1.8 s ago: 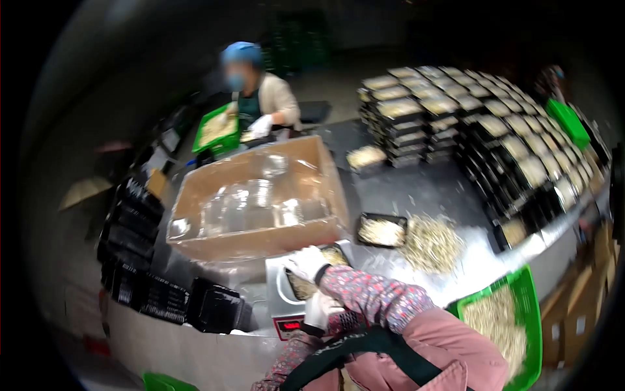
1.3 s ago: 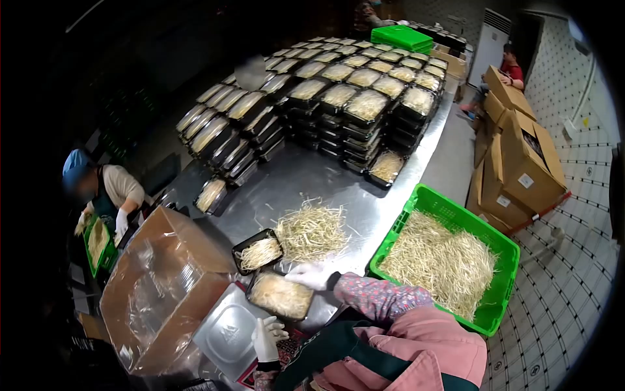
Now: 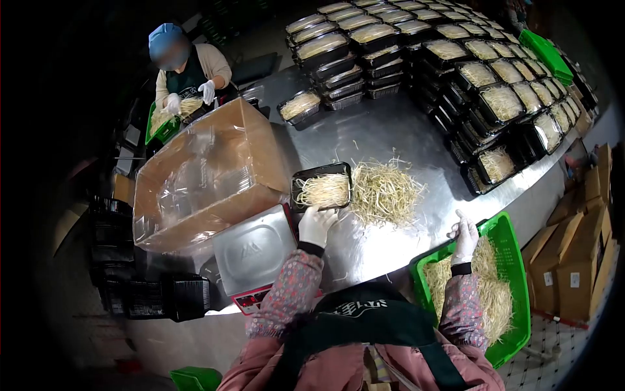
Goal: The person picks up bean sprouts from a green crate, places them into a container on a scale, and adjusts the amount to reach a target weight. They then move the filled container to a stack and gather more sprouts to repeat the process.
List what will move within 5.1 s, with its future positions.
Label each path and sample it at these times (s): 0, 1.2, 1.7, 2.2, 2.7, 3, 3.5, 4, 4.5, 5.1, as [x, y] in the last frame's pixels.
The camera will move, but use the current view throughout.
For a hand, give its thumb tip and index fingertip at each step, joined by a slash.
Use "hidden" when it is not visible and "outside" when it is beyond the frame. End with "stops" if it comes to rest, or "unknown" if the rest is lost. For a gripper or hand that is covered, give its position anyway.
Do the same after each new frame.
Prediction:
open black plastic tray: [321, 189] [237, 258] stops
loose bunch of bean sprouts: [384, 192] [377, 189] [379, 190] [385, 191] [381, 181] [377, 180] [372, 181] [370, 176] [370, 209] [371, 210]
left hand: [312, 207]/[319, 208] [265, 292]/[275, 289] [367, 246]/[352, 219] [387, 198]/[382, 176] [355, 178]/[358, 168] [351, 180]/[354, 172] [350, 205]/[353, 188] [369, 204]/[365, 186] [363, 169]/[360, 157] [366, 191]/[363, 184]
right hand: [463, 218]/[458, 211] [383, 197]/[385, 183] [383, 209]/[379, 195] [396, 191]/[394, 170] [408, 162]/[404, 143] [399, 162]/[396, 151] [397, 189]/[391, 173] [375, 192]/[375, 175] [371, 173]/[369, 159] [369, 191]/[365, 180]

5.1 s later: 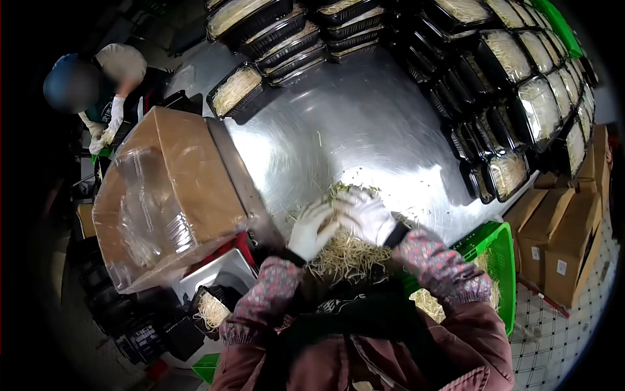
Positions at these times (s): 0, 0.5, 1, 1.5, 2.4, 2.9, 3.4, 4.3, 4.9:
loose bunch of bean sprouts: [347, 239] [348, 216] [355, 265] [348, 229] [338, 232] [353, 219] [349, 227] [354, 223] [349, 224]
left hand: [337, 225]/[334, 207] [339, 245]/[342, 215] [326, 278]/[330, 277] [339, 288]/[329, 255] [334, 206]/[330, 188] [333, 250]/[337, 228] [322, 266]/[321, 248] [336, 246]/[342, 230] [321, 262]/[315, 236]
right hand: [342, 223]/[336, 201] [359, 234]/[346, 213] [382, 266]/[373, 262] [382, 277]/[374, 242] [335, 195]/[339, 185] [356, 230]/[342, 214] [383, 252]/[379, 234] [369, 254]/[362, 234] [386, 260]/[386, 220]

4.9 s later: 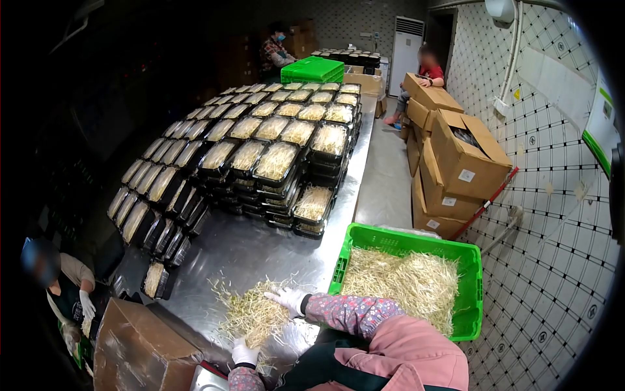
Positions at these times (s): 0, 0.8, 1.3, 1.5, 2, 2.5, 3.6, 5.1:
open black plastic tray: outside outside outside outside outside outside hidden [178, 373]
loose bunch of bean sprouts: [253, 313] [257, 315] [254, 310] [254, 314] [245, 323] stops
left hand: [261, 349]/[244, 335] [284, 358]/[267, 336] [260, 334]/[254, 326] [252, 345]/[248, 334] [264, 358]/[257, 348] outside unknown
right hand: [292, 315]/[266, 293] [293, 333]/[266, 306] [284, 312]/[287, 309] [274, 296]/[278, 292] [272, 338]/[250, 307] [268, 318]/[260, 308] [260, 321]/[256, 309] [254, 273]/[253, 260]

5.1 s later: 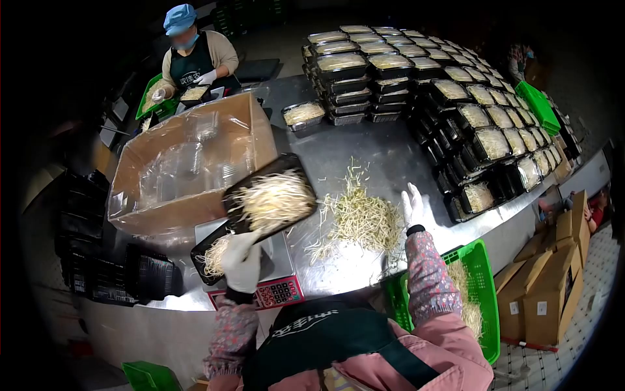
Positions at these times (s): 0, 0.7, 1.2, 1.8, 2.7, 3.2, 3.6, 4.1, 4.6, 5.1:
open black plastic tray: [270, 198] [206, 226] [237, 200] [236, 188] [313, 194] [322, 180] stops
open black plastic tray: [151, 276] [151, 276] [151, 276] [151, 276] [151, 276] [151, 276] [142, 275] [145, 195] [318, 165] [324, 156]
loose bunch of bean sprouts: [359, 219] [359, 219] [359, 219] [359, 219] [356, 241] [353, 238] [349, 240] [354, 238] stops
left hand: [254, 243]/[257, 233] [217, 266]/[214, 259] [237, 233]/[237, 219] [242, 216]/[239, 206] [302, 207]/[305, 201] [178, 241]/[167, 231] [143, 290]/[141, 289] [150, 232]/[147, 226] [298, 184]/[302, 181] [334, 190]/[325, 158]
right hand: [403, 193]/[410, 185] [378, 163]/[391, 149] [366, 180]/[360, 169] [295, 195]/[287, 177] [335, 246]/[320, 236] [354, 248]/[349, 240] [343, 254]/[338, 247] [341, 265]/[336, 255] [397, 281]/[395, 272] [380, 258]/[402, 225]

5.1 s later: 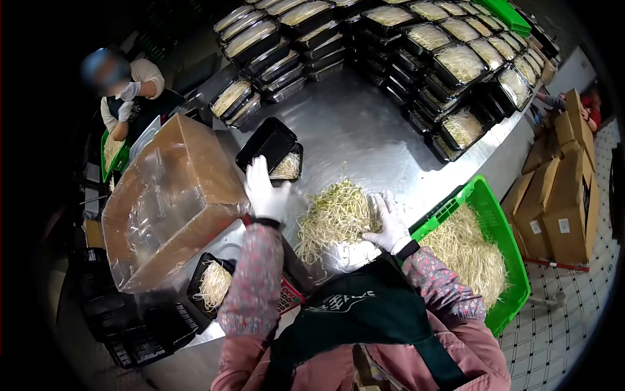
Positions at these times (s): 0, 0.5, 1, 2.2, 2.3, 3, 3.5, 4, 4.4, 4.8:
loose bunch of bean sprouts: [336, 217] [343, 207] [336, 208] [338, 205] [338, 205] [338, 205] [334, 205] [339, 212] [338, 212] [336, 206]
left hand: [287, 183]/[262, 156] [335, 228]/[320, 193] [346, 243]/[340, 209] [329, 259]/[311, 226] [337, 273]/[314, 234] [299, 215]/[286, 204] [304, 212]/[303, 204] [324, 173]/[316, 160] [316, 178]/[311, 165] [334, 247]/[316, 208]
right hand: [365, 237]/[378, 193] [362, 227]/[362, 180] [360, 230]/[341, 209] [378, 234]/[372, 189] [384, 245]/[375, 198] [352, 163]/[356, 145] [345, 210]/[335, 201] [331, 169]/[324, 161] [321, 163]/[318, 154] [349, 222]/[348, 185]

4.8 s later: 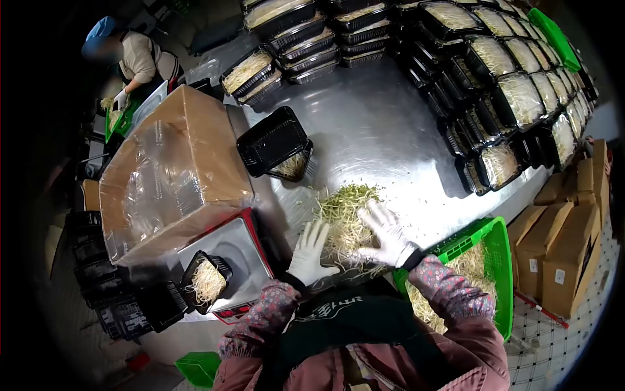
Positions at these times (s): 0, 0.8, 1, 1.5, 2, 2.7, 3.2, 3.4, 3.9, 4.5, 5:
loose bunch of bean sprouts: [348, 220] [354, 204] [360, 218] [348, 220] [350, 198] [352, 202] [352, 209] [349, 218] [354, 205] [353, 212] [351, 206]
left hand: [337, 266]/[326, 222] [343, 220]/[349, 191] [345, 222]/[347, 194] [335, 272]/[325, 232] [347, 223]/[330, 176] [332, 243]/[333, 216] [337, 258]/[340, 243] [338, 270]/[332, 239] [332, 238]/[336, 230] [315, 247]/[311, 235] [253, 165]/[242, 172]
right hand: [359, 246]/[366, 205] [357, 220]/[353, 189] [371, 232]/[363, 199] [368, 262]/[377, 214] [353, 229]/[367, 181] [379, 229]/[370, 209] [375, 231]/[375, 213] [366, 251]/[376, 207] [373, 233]/[374, 219] [348, 266]/[360, 218] [359, 239]/[364, 224]

